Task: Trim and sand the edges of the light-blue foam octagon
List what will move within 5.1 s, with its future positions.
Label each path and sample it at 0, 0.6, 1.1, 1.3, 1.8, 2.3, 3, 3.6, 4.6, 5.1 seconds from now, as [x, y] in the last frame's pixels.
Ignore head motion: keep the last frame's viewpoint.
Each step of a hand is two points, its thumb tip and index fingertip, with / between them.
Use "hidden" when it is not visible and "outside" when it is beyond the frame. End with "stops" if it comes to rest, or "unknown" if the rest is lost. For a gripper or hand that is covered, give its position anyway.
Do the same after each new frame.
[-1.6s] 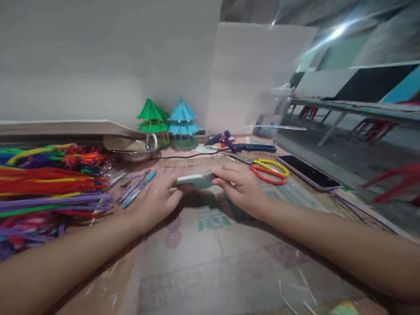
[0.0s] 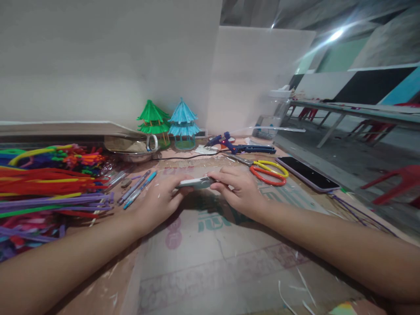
small metal craft blade: [207, 179] [222, 167] [221, 178] [219, 178] [226, 188] [214, 169] [206, 183] stops
left hand: [186, 188]/[194, 182] [182, 170]/[179, 188] [188, 182]/[191, 162] [190, 183]/[190, 174] [183, 182]/[189, 175] [184, 183]/[193, 180] stops
right hand: [210, 184]/[203, 179] [213, 172]/[220, 183] [207, 179]/[217, 189] [209, 180]/[217, 189] [212, 190]/[209, 181] [219, 173]/[210, 170] [210, 187]/[204, 182] [208, 190]/[203, 184] [209, 187]/[202, 184] [210, 186]/[202, 184]

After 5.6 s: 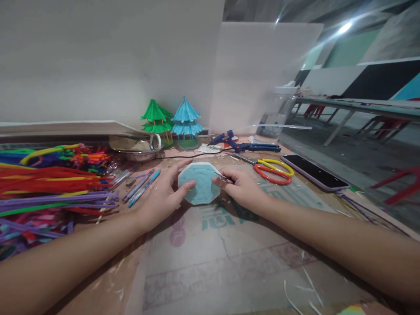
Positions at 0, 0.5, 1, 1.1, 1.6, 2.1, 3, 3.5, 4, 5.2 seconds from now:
light-blue foam octagon: [200, 183] [202, 186] [200, 175] [201, 176] [201, 176] [202, 184] [196, 176] [201, 192] [202, 194] [202, 195]
small metal craft blade: [224, 179] [225, 171] [225, 170] [227, 170] [229, 178] [227, 178] [216, 172] [212, 176] [210, 181] [207, 184]
right hand: [210, 179]/[217, 187] [215, 172]/[224, 186] [215, 171]/[224, 183] [216, 170]/[224, 182] [213, 176]/[218, 182] [213, 178]/[223, 185] [221, 174]/[210, 169] [221, 180]/[211, 174] [219, 182]/[211, 180] [215, 187]/[208, 180]

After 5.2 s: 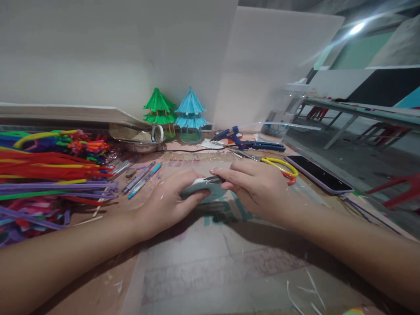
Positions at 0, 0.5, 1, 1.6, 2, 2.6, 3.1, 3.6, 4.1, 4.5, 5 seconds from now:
light-blue foam octagon: [206, 190] [206, 188] [205, 186] [205, 177] [200, 171] [201, 174] stops
small metal craft blade: [213, 179] [219, 168] [215, 175] [230, 156] [222, 167] stops
left hand: [204, 191]/[201, 195] [205, 190]/[205, 190] [203, 189]/[204, 193] [197, 180]/[198, 171] [188, 174]/[192, 171] [191, 175]/[192, 171] [191, 175]/[191, 172] [191, 177]/[196, 167] [192, 178]/[197, 168] stops
right hand: [222, 182]/[213, 175] [228, 174]/[214, 167] [225, 181]/[214, 173] [233, 162]/[222, 156] [228, 170]/[215, 164] [227, 169]/[217, 164] [229, 169]/[217, 166] [227, 172]/[219, 166] stops

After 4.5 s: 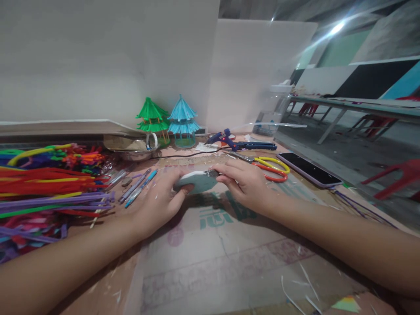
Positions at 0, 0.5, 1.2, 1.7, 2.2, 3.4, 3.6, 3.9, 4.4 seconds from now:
left hand: [187, 185]/[195, 173] [186, 185]/[194, 173] [190, 186]/[198, 177] [190, 186]/[197, 178] [190, 189]/[197, 183] [183, 179]/[193, 173] stops

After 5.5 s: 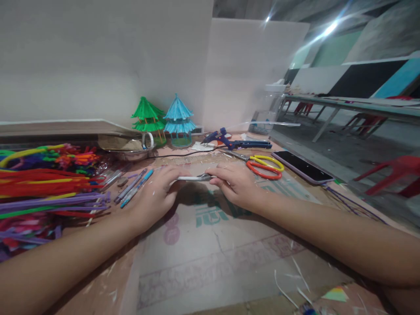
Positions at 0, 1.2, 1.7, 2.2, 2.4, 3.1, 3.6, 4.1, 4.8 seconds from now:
right hand: [210, 178]/[203, 176] [208, 183]/[202, 177] [208, 182]/[203, 177] [205, 186]/[202, 178] [204, 189]/[201, 179] [207, 184]/[201, 180] [208, 182]/[202, 176] [205, 185]/[200, 180] [210, 179]/[203, 173]

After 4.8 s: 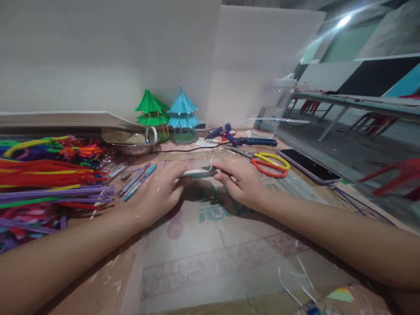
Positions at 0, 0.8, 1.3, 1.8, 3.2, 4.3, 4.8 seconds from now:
small metal craft blade: [210, 169] [208, 174] [208, 172] [208, 174] [206, 177] [212, 165] [210, 170]
right hand: [215, 174]/[207, 168] [214, 176]/[207, 173] [214, 176]/[207, 172] [213, 177]/[207, 175] [211, 181]/[204, 177] [216, 169]/[208, 163] [214, 173]/[207, 169]

